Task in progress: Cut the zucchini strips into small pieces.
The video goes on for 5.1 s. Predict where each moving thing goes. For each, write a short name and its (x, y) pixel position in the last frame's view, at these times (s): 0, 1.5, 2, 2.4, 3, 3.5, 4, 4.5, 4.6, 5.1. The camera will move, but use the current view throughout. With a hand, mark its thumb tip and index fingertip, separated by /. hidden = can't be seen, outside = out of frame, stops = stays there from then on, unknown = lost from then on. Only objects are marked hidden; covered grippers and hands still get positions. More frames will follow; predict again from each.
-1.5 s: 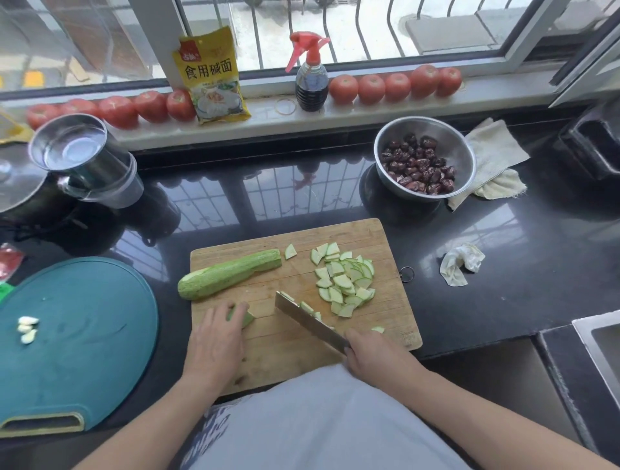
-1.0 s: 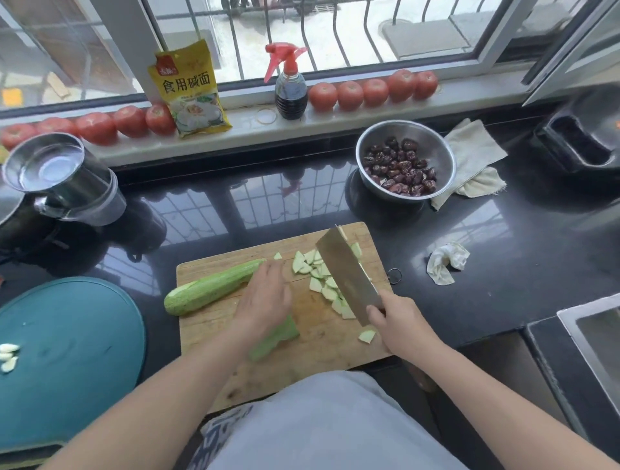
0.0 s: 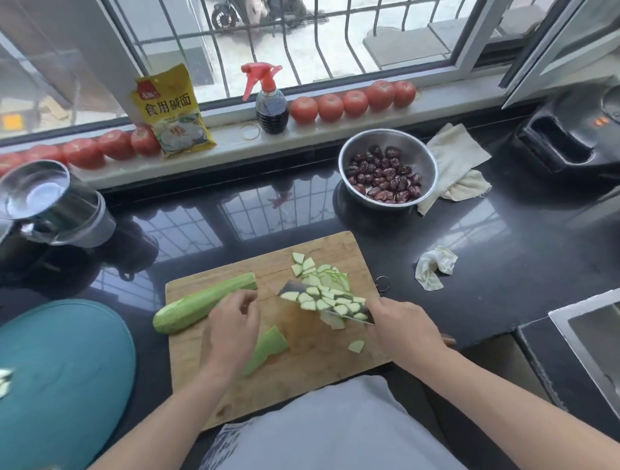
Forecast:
steel cleaver: (326, 301) (311, 329) (301, 313) (305, 324) (301, 317) (296, 321) (297, 320) (292, 303) (294, 305) (299, 324)
shorter zucchini strip: (264, 350) (290, 325) stops
left hand: (252, 301)/(258, 295) (273, 375)/(293, 348) (275, 362)/(294, 339) (273, 361)/(294, 339) (271, 367)/(287, 343) (273, 364)/(290, 344) (274, 373)/(290, 349) (277, 368)/(290, 349) (272, 370)/(287, 351) (272, 364)/(291, 340)
right hand: (372, 328)/(376, 319) (350, 364)/(353, 372) (331, 354)/(334, 357) (337, 362)/(342, 364) (333, 357)/(334, 355) (328, 358)/(331, 360) (326, 357)/(330, 357) (317, 343)/(324, 348) (320, 347)/(328, 353) (332, 362)/(336, 367)

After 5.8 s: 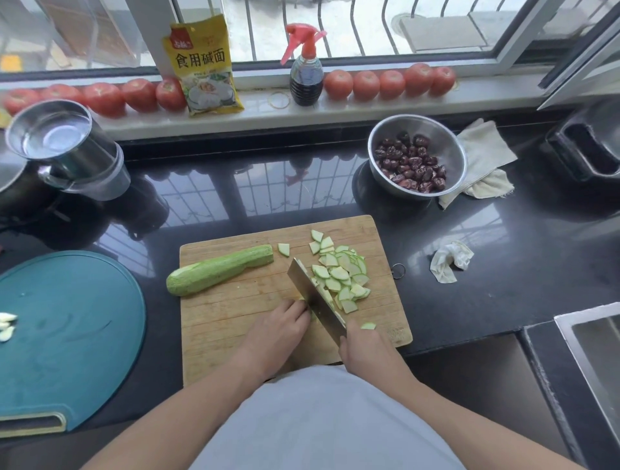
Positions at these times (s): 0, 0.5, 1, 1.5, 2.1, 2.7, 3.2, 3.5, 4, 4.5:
steel cleaver: (316, 298) (314, 282) (315, 302) (315, 296) (303, 291) (311, 301) (298, 292) (307, 300) stops
shorter zucchini strip: (304, 303) (304, 304) (305, 305) (303, 307) (302, 308) (300, 309) (301, 310) (296, 310) stops
left hand: (287, 332)/(305, 316) (285, 337)/(299, 326) (282, 338)/(299, 324) (280, 343)/(298, 323) (282, 341)/(300, 323) (277, 347)/(296, 317) (281, 348)/(296, 323) (274, 349)/(293, 325) (281, 351)/(296, 333) (275, 360)/(292, 333)
right hand: (342, 335)/(348, 337) (335, 322)/(342, 328) (344, 340)/(348, 343) (340, 333)/(344, 330) (332, 329)/(335, 330) (343, 339)/(342, 332) (333, 331)/(334, 332) (341, 337)/(336, 322) (349, 352)/(346, 343) (338, 338)/(337, 333)

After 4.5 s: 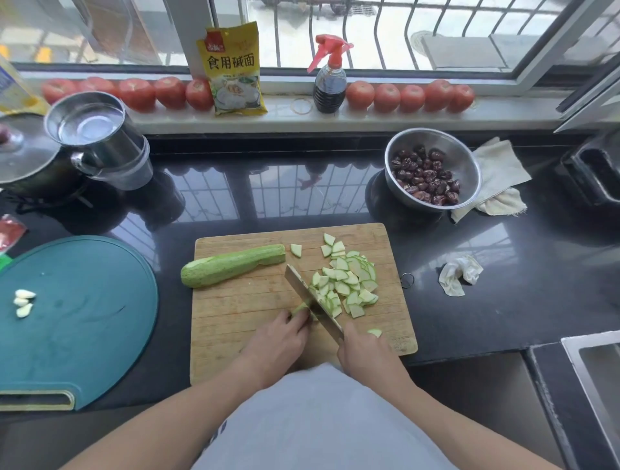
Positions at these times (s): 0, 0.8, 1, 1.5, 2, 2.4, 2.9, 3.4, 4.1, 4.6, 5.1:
steel cleaver: (314, 301) (313, 299) (312, 303) (305, 291) (307, 302) (312, 301) (315, 310) (316, 294) (333, 332) (321, 299) (329, 291)
shorter zucchini strip: (302, 309) (303, 310) (301, 310) (302, 314) (301, 313) (301, 313) (301, 312) (279, 316) (249, 321) (268, 326) (254, 324)
left hand: (281, 357)/(300, 332) (282, 343)/(303, 318) (281, 347)/(302, 322) (281, 350)/(300, 326) (283, 349)/(301, 327) (279, 349)/(298, 326) (280, 342)/(303, 316) (293, 349)/(298, 337) (240, 341)/(246, 317) (268, 339)/(265, 314) (250, 339)/(256, 313)
right hand: (345, 340)/(344, 335) (343, 340)/(340, 325) (343, 342)/(344, 342) (329, 329)/(337, 334) (337, 341)/(339, 343) (340, 339)/(344, 341) (347, 349)/(349, 349) (337, 331)/(346, 336) (375, 353)/(388, 361) (359, 329)/(365, 336) (346, 335)/(345, 344)

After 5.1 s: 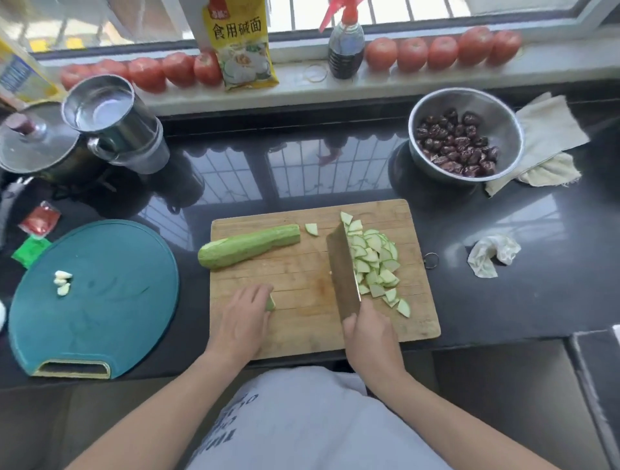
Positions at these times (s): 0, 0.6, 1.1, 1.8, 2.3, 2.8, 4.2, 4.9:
steel cleaver: (343, 271) (332, 245) (351, 263) (415, 263) (436, 256) (430, 263) (319, 286) (342, 264)
shorter zucchini strip: (268, 303) (274, 301) (284, 297) (284, 297) (284, 297) (284, 297) (281, 304) (322, 292)
pile of zucchini slices: (373, 264) (372, 261) (359, 257) (373, 238) (368, 236) (373, 235) (366, 256) (366, 256)
left hand: (265, 318)/(270, 293) (266, 314)/(268, 294) (282, 256)/(284, 236) (412, 282)/(416, 256) (428, 256)/(421, 246) (419, 253)/(415, 256) (280, 321)/(281, 294) (292, 318)/(317, 296)
right hand: (361, 317)/(359, 326) (340, 286)/(337, 294) (397, 310)/(396, 299) (444, 299)/(459, 296) (454, 295)/(459, 284) (453, 296)/(462, 290) (355, 326)/(359, 341) (371, 310)/(379, 325)

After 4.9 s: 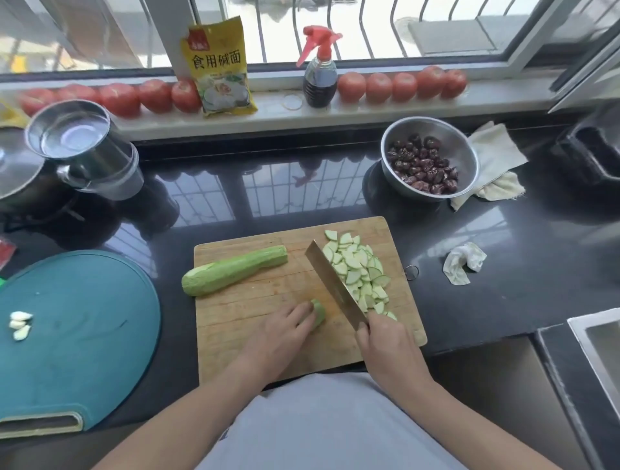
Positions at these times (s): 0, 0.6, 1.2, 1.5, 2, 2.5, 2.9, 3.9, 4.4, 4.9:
steel cleaver: (335, 283) (331, 308) (329, 299) (330, 308) (324, 294) (329, 310) (327, 303) (317, 299) (325, 311) (324, 302)
left hand: (286, 342)/(310, 316) (305, 331)/(321, 314) (298, 338)/(314, 323) (298, 343)/(316, 323) (302, 334)/(320, 317) (299, 336)/(317, 320) (302, 333)/(320, 317) (304, 330)/(316, 327) (294, 339)/(311, 328) (298, 342)/(311, 332)
right hand: (367, 325)/(376, 340) (373, 358)/(385, 364) (366, 335)/(368, 341) (369, 342)/(375, 352) (357, 329)/(359, 335) (375, 353)/(381, 358) (365, 337)/(361, 335) (358, 333)/(358, 338) (368, 346)/(375, 356) (360, 339)/(357, 336)

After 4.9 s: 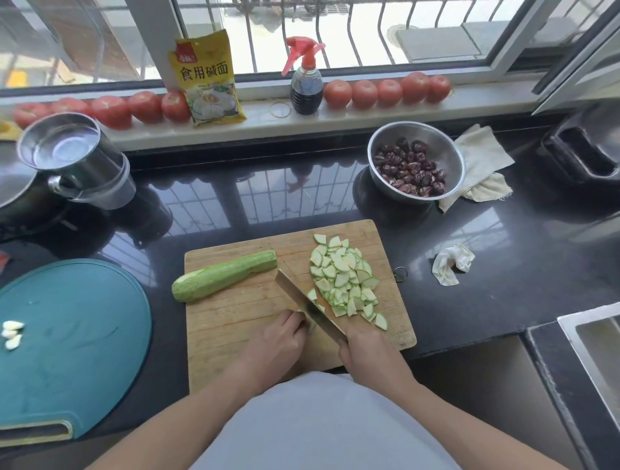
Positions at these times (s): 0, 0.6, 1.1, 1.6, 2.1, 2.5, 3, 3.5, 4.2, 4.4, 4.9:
steel cleaver: (311, 305) (303, 310) (317, 318) (301, 305) (316, 322) (300, 306) (315, 321) (310, 315) (307, 311) (311, 322) (296, 299)
left hand: (286, 345)/(300, 335) (287, 345)/(302, 338) (283, 355)/(299, 342) (285, 347)/(299, 341) (283, 350)/(296, 341) (285, 350)/(298, 344) (285, 349)/(299, 337) (276, 360)/(291, 350) (284, 340)/(297, 334) (279, 361)/(294, 348) (281, 356)/(294, 346)
right hand: (347, 341)/(344, 338) (352, 345)/(349, 351) (357, 352)/(360, 359) (342, 340)/(343, 349) (356, 357)/(361, 365) (340, 341)/(340, 352) (358, 358)/(362, 367) (346, 350)/(353, 359) (343, 349)/(348, 357) (351, 355)/(355, 364) (328, 334)/(331, 340)

